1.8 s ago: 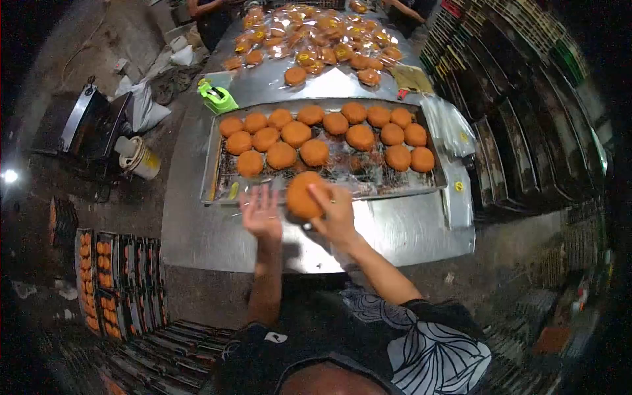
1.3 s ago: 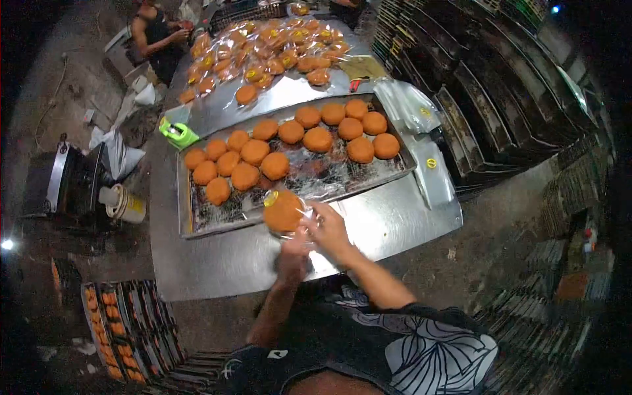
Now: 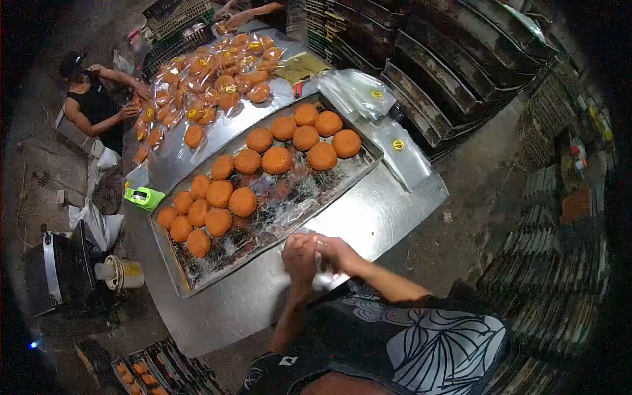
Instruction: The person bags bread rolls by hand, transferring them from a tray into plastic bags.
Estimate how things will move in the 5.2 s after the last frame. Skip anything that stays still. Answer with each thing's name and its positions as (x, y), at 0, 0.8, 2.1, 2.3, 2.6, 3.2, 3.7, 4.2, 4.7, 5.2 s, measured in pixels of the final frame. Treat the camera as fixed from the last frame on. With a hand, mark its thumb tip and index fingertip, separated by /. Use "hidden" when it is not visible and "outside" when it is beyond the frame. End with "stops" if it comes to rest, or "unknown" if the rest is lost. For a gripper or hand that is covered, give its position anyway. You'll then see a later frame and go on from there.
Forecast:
round bread roll: (328, 123) (329, 120) (247, 240) (268, 224) hidden hidden hidden hidden hidden hidden
round bread roll: (322, 156) (322, 156) (322, 156) (322, 156) (322, 156) (322, 156) (322, 156) (251, 235) (234, 279) (184, 108)
clear plastic bag with yellow label: (314, 252) (256, 237) (240, 241) (268, 218) hidden hidden hidden hidden hidden hidden
clear plastic bag with yellow label: hidden hidden hidden hidden (306, 254) (311, 260) (277, 268) (191, 311) (217, 277) (185, 109)
left hand: (318, 241)/(316, 239) (252, 240)/(245, 232) (255, 252)/(262, 237) (303, 258)/(300, 252) (317, 269)/(317, 266) (315, 274)/(317, 269) (305, 272)/(304, 270) (191, 307)/(194, 300) (232, 298)/(233, 278) (289, 298)/(288, 295)
right hand: (321, 239)/(313, 230) (316, 135)/(323, 121) (261, 249)/(261, 224) (261, 197)/(262, 188) (308, 268)/(305, 263) (318, 280)/(321, 278) (305, 249)/(297, 245) (244, 239)/(251, 224) (223, 293)/(237, 260) (249, 281)/(250, 273)

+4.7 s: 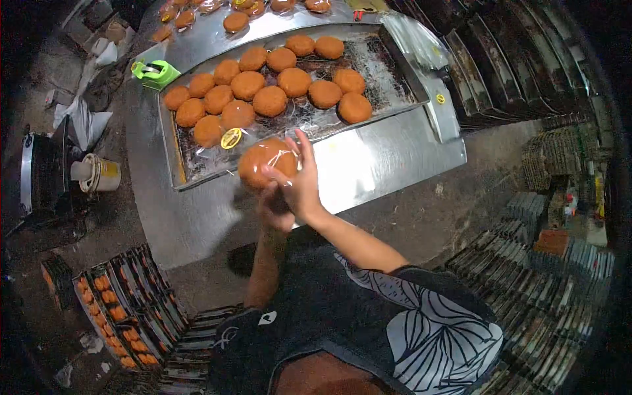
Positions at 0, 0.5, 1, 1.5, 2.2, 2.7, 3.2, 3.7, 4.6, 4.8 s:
round bread roll: (267, 164) outside hidden hidden hidden hidden hidden hidden hidden hidden
round bread roll: (191, 113) (191, 113) (191, 113) (182, 115) (230, 127) outside hidden hidden hidden hidden
round bread roll: (270, 101) (270, 101) (270, 101) (270, 101) (270, 101) (270, 101) (270, 101) (270, 101) (329, 122) outside
clear plastic bag with yellow label: (253, 154) outside hidden hidden hidden hidden hidden hidden hidden hidden
clear plastic bag with yellow label: hidden hidden (317, 179) (143, 216) (216, 123) outside hidden hidden hidden hidden
clear plastic bag with yellow label: hidden hidden hidden hidden hidden hidden (371, 167) (231, 162) (336, 117) outside
left hand: (261, 185)/(265, 163) (310, 206)/(308, 203) (342, 190)/(338, 189) (163, 225)/(162, 214) (228, 151)/(233, 133) (348, 193)/(347, 187) (371, 185)/(366, 185) (231, 169)/(237, 161) (353, 179)/(348, 174) (353, 191)/(352, 185)
right hand: (264, 170)/(292, 135) (299, 163)/(299, 155) (338, 181)/(330, 183) (181, 133)/(173, 122) (251, 162)/(260, 114) (328, 67)/(324, 54) (374, 184)/(373, 178) (281, 129)/(283, 116) (344, 98)/(339, 89) (341, 85)/(342, 68)

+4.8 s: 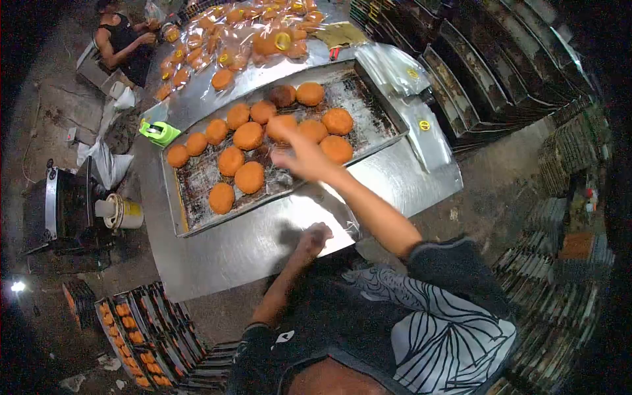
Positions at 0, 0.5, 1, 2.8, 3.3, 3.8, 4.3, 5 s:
round bread roll: (281, 126) (281, 126) (281, 126) (281, 126) (279, 124) (245, 190) (281, 160) hidden
clear plastic bag with yellow label: hidden (320, 218) (249, 206) hidden hidden hidden hidden hidden
clear plastic bag with yellow label: hidden hidden hidden (300, 189) (188, 214) (223, 186) (274, 153) hidden
left hand: (330, 236)/(330, 230) (336, 220)/(332, 220) (242, 202)/(245, 196) (326, 211)/(325, 206) (189, 216)/(190, 211) (221, 195)/(234, 177) (325, 230)/(315, 216) (330, 232)/(327, 229)
right hand: (276, 149)/(277, 131) (342, 224)/(338, 216) (321, 162)/(327, 136) (328, 184)/(321, 186) (266, 132)/(270, 123) (244, 207)/(237, 187) (277, 131)/(280, 135) (338, 253)/(339, 247)

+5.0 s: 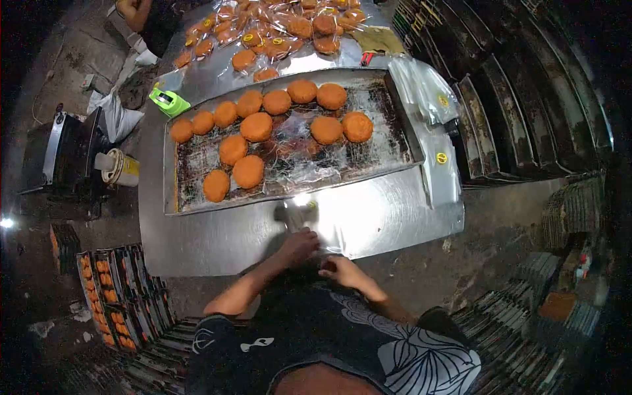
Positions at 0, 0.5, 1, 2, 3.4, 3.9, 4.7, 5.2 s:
round bread roll: (181, 130) (181, 130) (181, 130) (264, 195) hidden hidden hidden hidden
round bread roll: (248, 172) (248, 172) (248, 172) (248, 172) (260, 177) (255, 188) hidden hidden
clear plastic bag with yellow label: (314, 227) (313, 233) (152, 213) (263, 193) hidden hidden hidden hidden
clear plastic bag with yellow label: hidden hidden hidden hidden (187, 217) (240, 185) hidden hidden
clear plastic bag with yellow label: hidden hidden hidden hidden hidden hidden (325, 229) (274, 163)
left hand: (318, 248)/(315, 244) (319, 232)/(320, 229) (153, 213)/(156, 204) (287, 244)/(288, 229) (180, 220)/(181, 208) (256, 214)/(252, 198) (317, 239)/(318, 240) (262, 212)/(252, 200)
right hand: (320, 272)/(323, 266) (325, 237)/(329, 237) (167, 169)/(169, 162) (276, 178)/(276, 164) (253, 188)/(262, 174) (255, 208)/(276, 174) (326, 246)/(330, 244) (294, 189)/(276, 177)

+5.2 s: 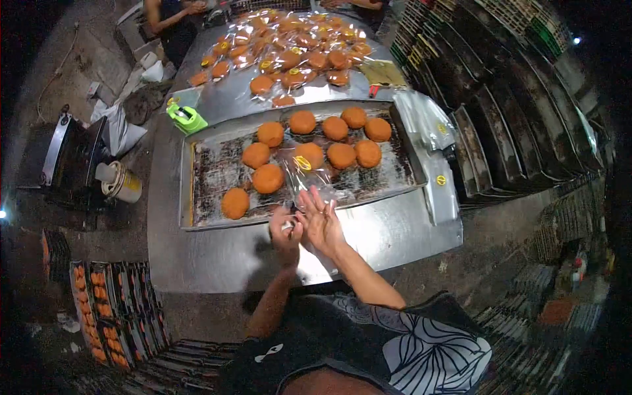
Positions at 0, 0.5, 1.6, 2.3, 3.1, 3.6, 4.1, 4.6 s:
round bread roll: (308, 156) (267, 178) hidden hidden hidden hidden hidden hidden
round bread roll: (341, 155) (341, 155) (341, 155) (341, 155) (341, 155) (273, 230) (333, 195) hidden
clear plastic bag with yellow label: (306, 180) (203, 219) hidden hidden hidden hidden hidden hidden
clear plastic bag with yellow label: hidden hidden (328, 251) (342, 252) (258, 209) (251, 208) (344, 194) hidden
left hand: (294, 224)/(283, 214) (194, 217)/(202, 209) (325, 260)/(326, 256) (347, 258)/(346, 254) (258, 206)/(262, 200) (246, 216)/(258, 203) (339, 264)/(336, 255) (332, 261)/(334, 261)
right hand: (325, 203)/(308, 193) (263, 190)/(271, 166) (331, 282)/(333, 279) (356, 258)/(360, 259) (314, 172)/(326, 159) (286, 236)/(293, 209) (349, 182)/(348, 167) (331, 271)/(331, 267)

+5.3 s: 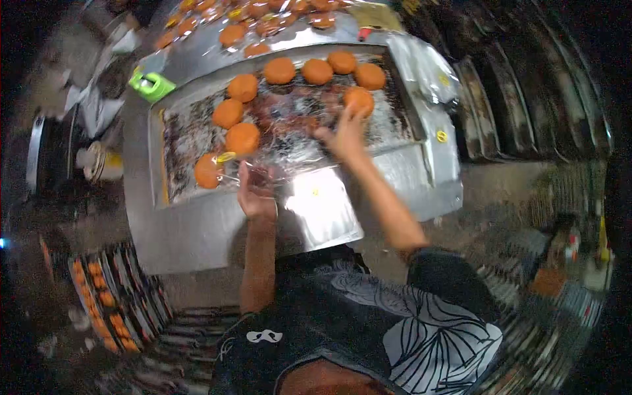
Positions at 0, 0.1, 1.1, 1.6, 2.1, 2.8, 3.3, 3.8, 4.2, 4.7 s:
round bread roll: (358, 101) (359, 95) outside hidden hidden hidden hidden hidden hidden hidden
round bread roll: (342, 62) (342, 62) (342, 62) (342, 62) (342, 62) (263, 168) (285, 169) hidden hidden hidden
round bread roll: (369, 76) (369, 76) (369, 76) (369, 76) (369, 76) (369, 76) (369, 76) (369, 76) (369, 76) (348, 110)
clear plastic bag with yellow label: (247, 170) (232, 183) outside hidden hidden hidden hidden hidden hidden hidden
clear plastic bag with yellow label: hidden hidden hidden (324, 209) (277, 148) (216, 171) (292, 167) hidden hidden hidden
clear plastic bag with yellow label: hidden hidden hidden hidden hidden hidden hidden (331, 211) (331, 177) (220, 177)
left hand: (244, 171)/(250, 164) (223, 182)/(227, 172) (319, 234)/(316, 229) (336, 230)/(337, 221) (280, 154)/(282, 144) (210, 186)/(210, 163) (317, 224)/(313, 209) (329, 224)/(331, 222) (347, 205)/(341, 197) (210, 178)/(209, 168)
right hand: (325, 130)/(346, 111) (337, 109)/(356, 96) (279, 149)/(285, 122) (344, 225)/(351, 230) (321, 145)/(301, 141) (279, 168)/(282, 138) (292, 148)/(293, 128) (332, 243)/(332, 235) (367, 176)/(349, 169) (347, 117)/(351, 102)

